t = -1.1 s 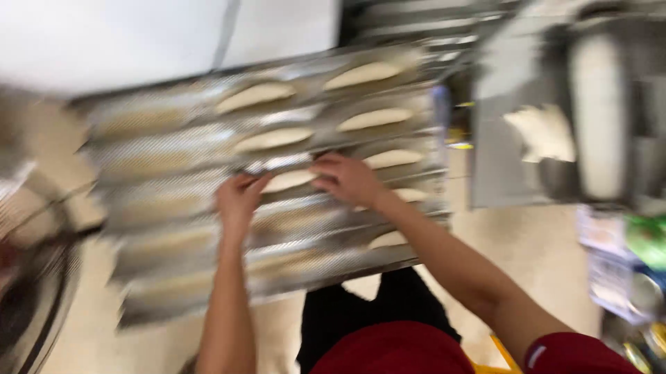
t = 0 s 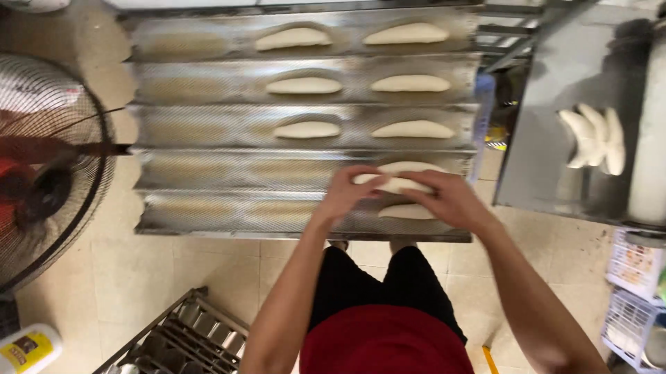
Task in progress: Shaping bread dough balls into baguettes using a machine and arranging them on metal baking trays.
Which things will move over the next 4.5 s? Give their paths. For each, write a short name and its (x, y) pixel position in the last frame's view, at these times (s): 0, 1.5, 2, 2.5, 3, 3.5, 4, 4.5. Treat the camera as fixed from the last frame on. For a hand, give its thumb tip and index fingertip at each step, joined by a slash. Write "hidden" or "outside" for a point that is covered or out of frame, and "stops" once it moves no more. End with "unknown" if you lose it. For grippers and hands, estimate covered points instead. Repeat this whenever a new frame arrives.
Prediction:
shaped dough roll: (392, 184) (315, 167) stops
shaped dough roll: (614, 141) (489, 207) (319, 212) stops
shaped dough roll: (596, 132) (596, 132) (596, 132) (601, 128) (602, 93) (272, 7) (128, 36) (149, 34)
shaped dough roll: (580, 137) (580, 137) (580, 137) (580, 137) (590, 119) (281, 82) (162, 153) (147, 107)
left hand: (384, 175)/(385, 173) (459, 199)/(454, 177) (305, 208)/(293, 204) (409, 175)/(406, 165) (534, 108)/(516, 112) (235, 82)/(254, 71) (124, 134)/(141, 120) (97, 104)/(126, 80)
right hand: (407, 192)/(403, 171) (503, 208)/(486, 198) (382, 207)/(382, 194) (595, 138)/(609, 139) (595, 113)/(610, 98) (290, 36)/(298, 0) (143, 50)/(129, 33) (182, 70)/(179, 52)

